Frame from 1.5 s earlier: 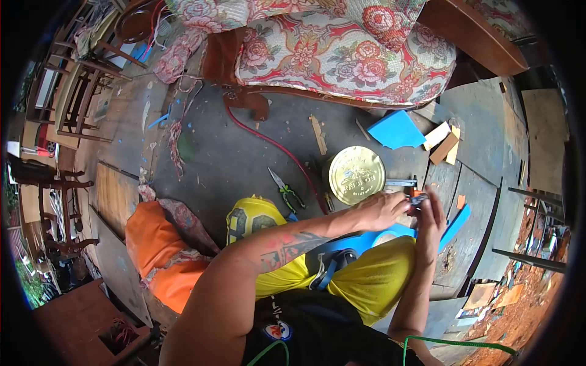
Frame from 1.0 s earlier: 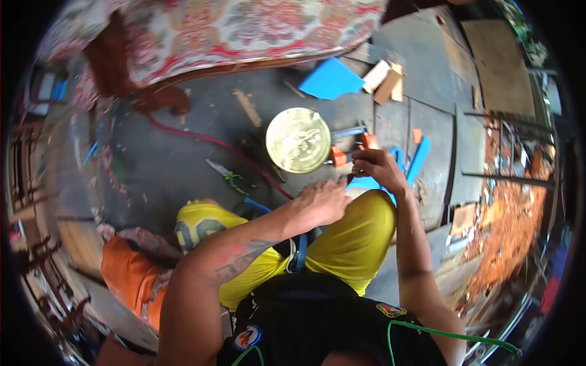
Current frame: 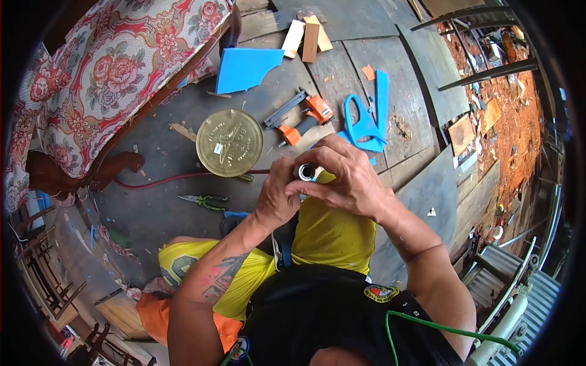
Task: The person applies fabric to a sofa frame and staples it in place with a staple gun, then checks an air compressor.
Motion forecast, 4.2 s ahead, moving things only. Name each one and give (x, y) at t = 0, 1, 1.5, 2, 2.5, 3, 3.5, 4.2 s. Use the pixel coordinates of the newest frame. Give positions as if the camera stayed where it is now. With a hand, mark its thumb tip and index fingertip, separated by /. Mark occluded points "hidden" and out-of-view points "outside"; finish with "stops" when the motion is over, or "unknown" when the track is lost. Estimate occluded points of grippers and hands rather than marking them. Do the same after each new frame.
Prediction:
red air hose: (188, 176) (207, 181) outside stops
left hand: (307, 175)/(301, 157) (188, 242)/(175, 231) unknown
right hand: (302, 190)/(303, 162) (340, 147)/(344, 137) unknown

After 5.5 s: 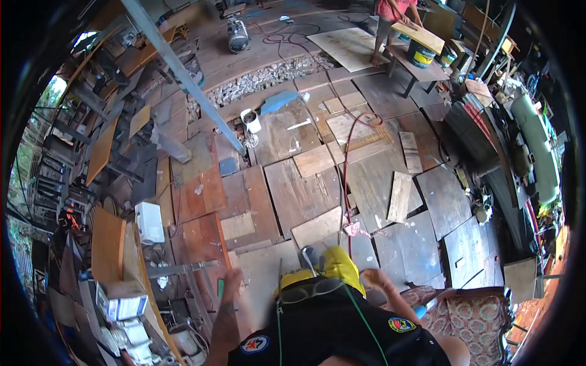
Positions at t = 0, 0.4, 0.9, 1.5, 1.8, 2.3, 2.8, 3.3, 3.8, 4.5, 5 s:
left hand: (241, 274)/(242, 275) (246, 183)/(247, 185) (261, 166)/(262, 169) (249, 51)/(250, 53) (260, 44)/(259, 46) (255, 35)/(253, 38) (243, 23)/(243, 23) (243, 28)/(243, 28) stops
right hand: (364, 277)/(365, 276) (386, 248)/(388, 247) (335, 79)/(335, 80) (341, 79)/(341, 80) (331, 41)/(331, 42) (303, 16)/(305, 19) (276, 11)/(278, 14) stops

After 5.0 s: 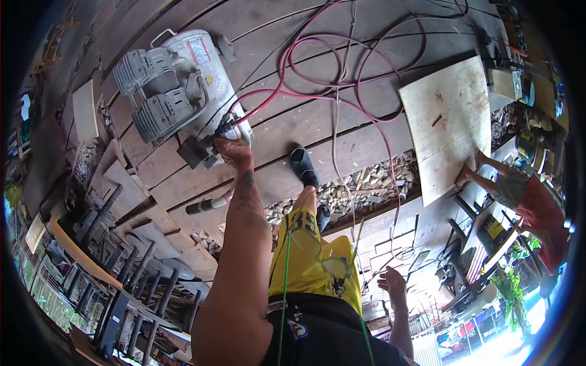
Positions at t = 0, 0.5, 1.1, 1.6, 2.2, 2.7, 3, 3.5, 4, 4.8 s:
left hand: (227, 135)/(226, 141) (229, 134)/(225, 139) (223, 135)/(215, 139) (216, 141)/(220, 141) (251, 147)/(256, 149) (325, 234)/(313, 217) (303, 242)/(295, 225) (297, 229)/(290, 214) (330, 197)/(325, 183) (360, 170)/(355, 167)
right hand: (388, 273)/(387, 267) (383, 280)/(382, 276) (377, 193)/(382, 188) (369, 167)/(375, 159) (373, 171)/(377, 164) (366, 214)/(372, 194) (373, 226)/(379, 209) (374, 216)/(374, 202) (386, 212)/(383, 195) (430, 196)/(421, 186)

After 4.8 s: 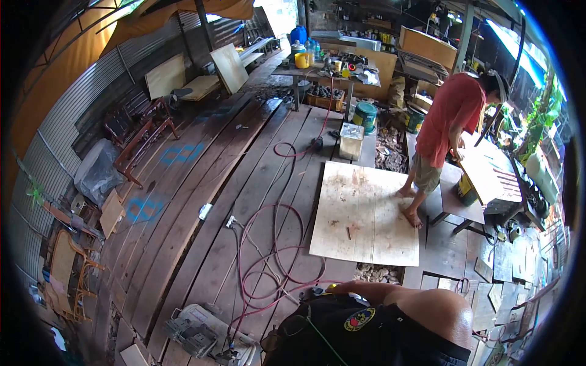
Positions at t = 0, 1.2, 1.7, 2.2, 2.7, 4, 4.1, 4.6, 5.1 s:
left hand: (278, 317)/(278, 318) (264, 288)/(264, 292) (230, 246)/(230, 250) (230, 221)/(233, 225) (241, 176)/(243, 179) (171, 123)/(169, 128) (178, 115)/(177, 120) (193, 101)/(192, 103) (192, 107)/(192, 109)
right hand: (327, 292)/(330, 290) (332, 252)/(332, 252) (286, 192)/(288, 198) (263, 154)/(267, 157) (238, 121)/(240, 122) (221, 125)/(222, 127) (221, 123)/(221, 125) (225, 108)/(226, 111) (221, 88)/(222, 89)

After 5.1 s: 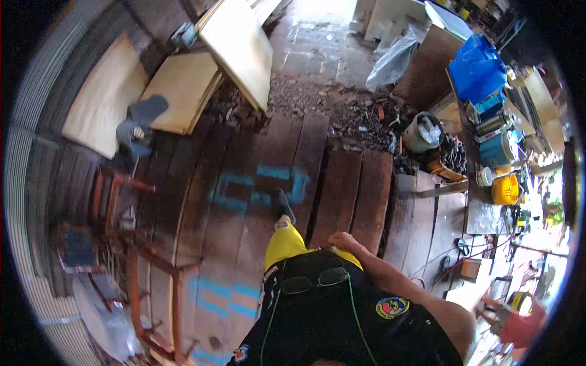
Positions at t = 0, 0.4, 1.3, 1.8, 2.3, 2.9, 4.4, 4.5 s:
left hand: (265, 308)/(264, 311) (206, 137)/(205, 141) (257, 58)/(254, 63) outside outside/(292, 0) outside outside outside
right hand: (330, 243)/(329, 240) (327, 177)/(329, 183) (325, 23)/(324, 26) (341, 46)/(342, 49) outside outside outside outside

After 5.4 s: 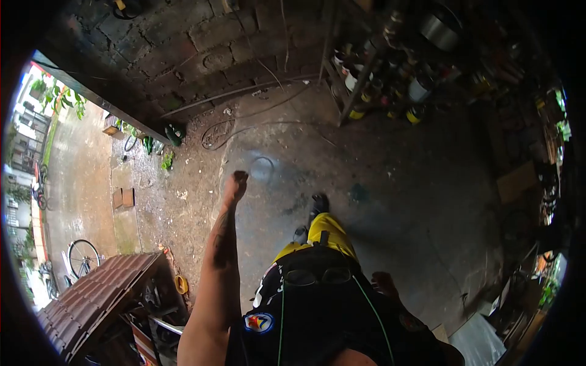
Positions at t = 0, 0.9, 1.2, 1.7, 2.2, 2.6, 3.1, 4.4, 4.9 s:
black power cord with plug: (261, 113) (261, 113) (261, 113) (261, 113) (259, 50) (253, 78) (261, 97) hidden hidden
left hand: (247, 176)/(245, 175) (270, 219)/(273, 223) (257, 212)/(260, 214) (247, 206)/(250, 207) (239, 199)/(241, 200) (219, 181)/(222, 183) (236, 163)/(234, 164) (437, 208)/(435, 205) (466, 240)/(463, 240)
right hand: (375, 272)/(373, 274) (307, 100)/(309, 102) (254, 45)/(254, 46) (234, 0)/(238, 0) (228, 2)/(234, 1) (222, 4)/outside (334, 226)/(340, 221) (370, 295)/(363, 294) (450, 323)/(445, 325)

